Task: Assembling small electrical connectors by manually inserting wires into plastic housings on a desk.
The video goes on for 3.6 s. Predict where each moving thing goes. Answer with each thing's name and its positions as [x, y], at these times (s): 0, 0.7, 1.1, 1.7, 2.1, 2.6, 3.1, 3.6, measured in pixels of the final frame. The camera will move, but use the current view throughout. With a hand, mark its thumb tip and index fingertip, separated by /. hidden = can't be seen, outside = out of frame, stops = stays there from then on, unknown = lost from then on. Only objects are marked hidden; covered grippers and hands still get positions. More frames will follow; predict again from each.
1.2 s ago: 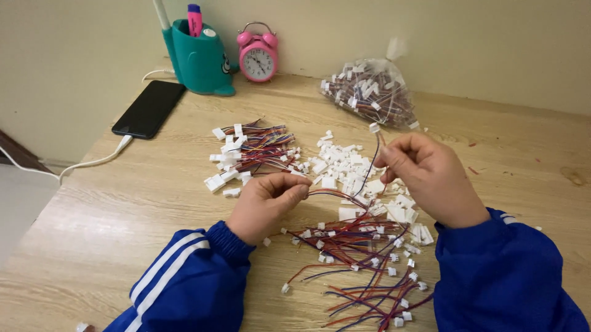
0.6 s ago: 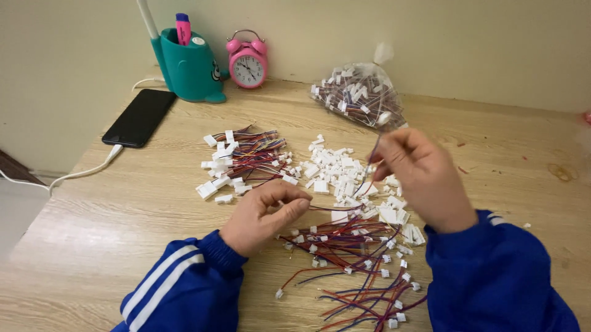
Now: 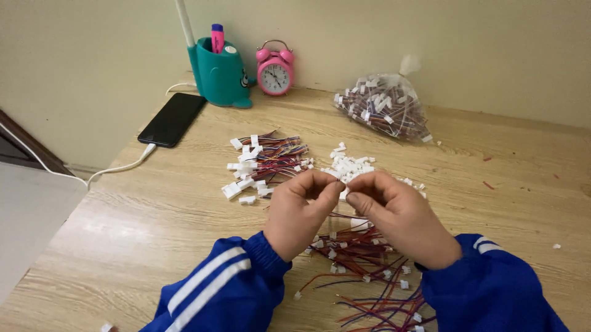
red and blue wire lead with white connector: [344, 188] [347, 192] [349, 203] [348, 202] [349, 195] [355, 185] [361, 190] [359, 189]
left hand: [338, 186]/[339, 186] [323, 180]/[341, 183] [340, 202]/[345, 200] [341, 206]/[343, 205] [331, 195]/[329, 203] [318, 188]/[314, 197] [322, 203]/[318, 205] [323, 202]/[322, 204]
right hand: [350, 193]/[347, 189] [365, 191]/[357, 195] [358, 194]/[356, 207] [354, 201]/[352, 206] [370, 193]/[372, 201] [394, 179]/[395, 192] [402, 177]/[406, 191] [395, 176]/[396, 187]

